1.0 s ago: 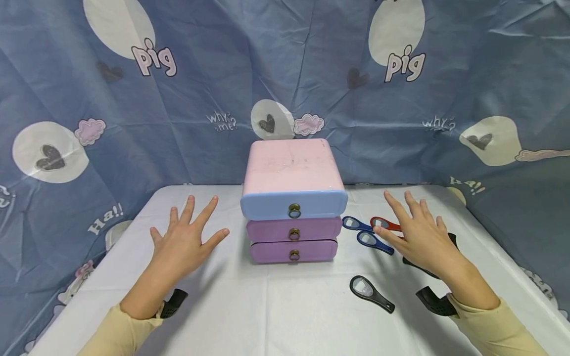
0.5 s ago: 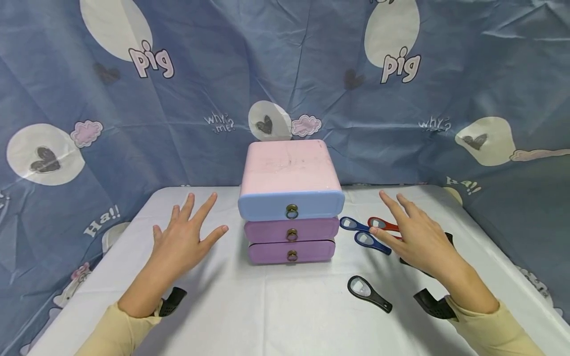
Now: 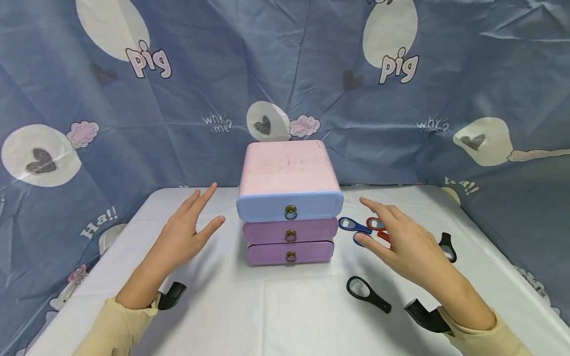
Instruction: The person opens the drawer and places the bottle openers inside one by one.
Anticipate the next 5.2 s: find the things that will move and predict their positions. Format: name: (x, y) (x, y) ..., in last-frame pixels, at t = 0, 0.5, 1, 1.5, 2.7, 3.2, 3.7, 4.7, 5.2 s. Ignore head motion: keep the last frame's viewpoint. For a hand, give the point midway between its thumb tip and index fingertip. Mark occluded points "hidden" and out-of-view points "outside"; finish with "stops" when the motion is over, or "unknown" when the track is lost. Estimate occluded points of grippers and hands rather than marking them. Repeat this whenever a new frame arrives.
light blue drawer with ring pull: (290, 207) (290, 207) (290, 207) (290, 207) (290, 207) (290, 207) (290, 206) (290, 214) (291, 224)
left hand: (215, 202) (224, 196) (224, 189) (232, 191) (234, 188) stops
right hand: (350, 218) (322, 236) (296, 241) (290, 240) (288, 232) (285, 231) (286, 228) (288, 238) (289, 252)

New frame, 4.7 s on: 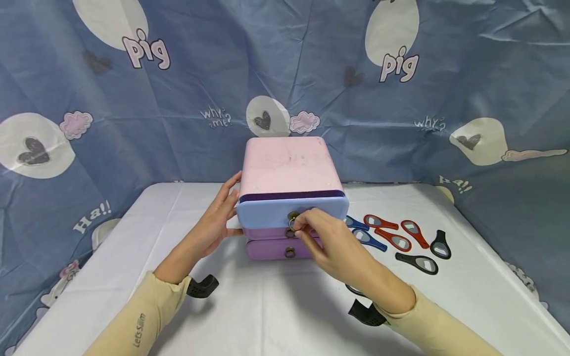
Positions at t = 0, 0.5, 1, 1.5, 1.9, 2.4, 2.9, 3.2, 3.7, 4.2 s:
light blue drawer with ring pull: (292, 210) (294, 220) (296, 229) (297, 235) stops
right hand: (290, 233) (291, 248) (297, 266) (297, 278) (297, 283) (296, 290) (316, 292) (338, 291) (375, 253) (375, 239)

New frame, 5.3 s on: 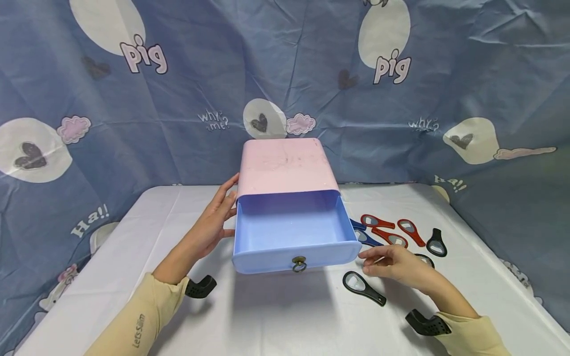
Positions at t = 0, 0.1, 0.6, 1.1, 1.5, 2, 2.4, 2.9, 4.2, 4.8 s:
black bottle opener: (363, 288) (363, 288) (363, 288) (363, 288) (363, 286) (364, 285) (366, 284) (368, 282) (382, 229) (376, 199)
right hand: (355, 265) (354, 268) (352, 276) (352, 280) (351, 284) (351, 283) (353, 281) (356, 275) (376, 220) (371, 190)

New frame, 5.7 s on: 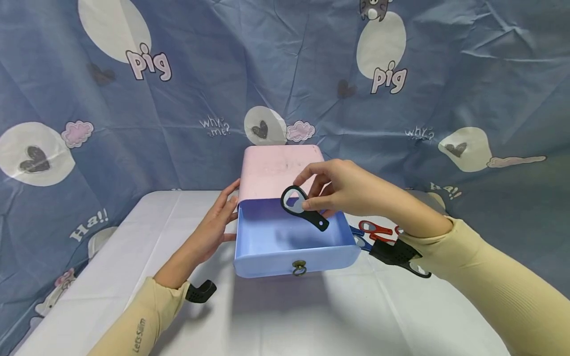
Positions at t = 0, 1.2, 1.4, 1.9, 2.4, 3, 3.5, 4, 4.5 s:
black bottle opener: (303, 208) (281, 233) (282, 231) (276, 230) (268, 240) stops
right hand: (295, 200) (265, 228) (266, 227) (263, 226) (270, 219) (297, 205) (332, 191) (359, 186) (386, 186)

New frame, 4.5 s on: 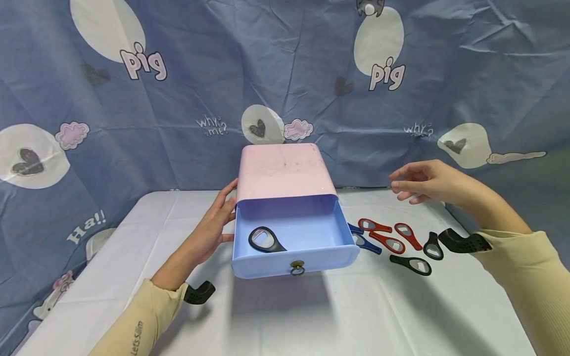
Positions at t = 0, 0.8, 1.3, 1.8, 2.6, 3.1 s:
right hand: (385, 184) (420, 219) (433, 237) (438, 243) (429, 250) (423, 248)

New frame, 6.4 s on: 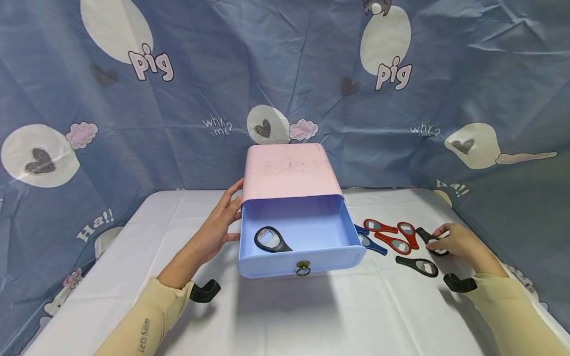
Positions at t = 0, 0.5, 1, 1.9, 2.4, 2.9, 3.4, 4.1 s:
black bottle opener: (432, 242) (432, 235) (433, 228) (405, 203) (384, 198) (360, 203) (339, 212) (324, 227)

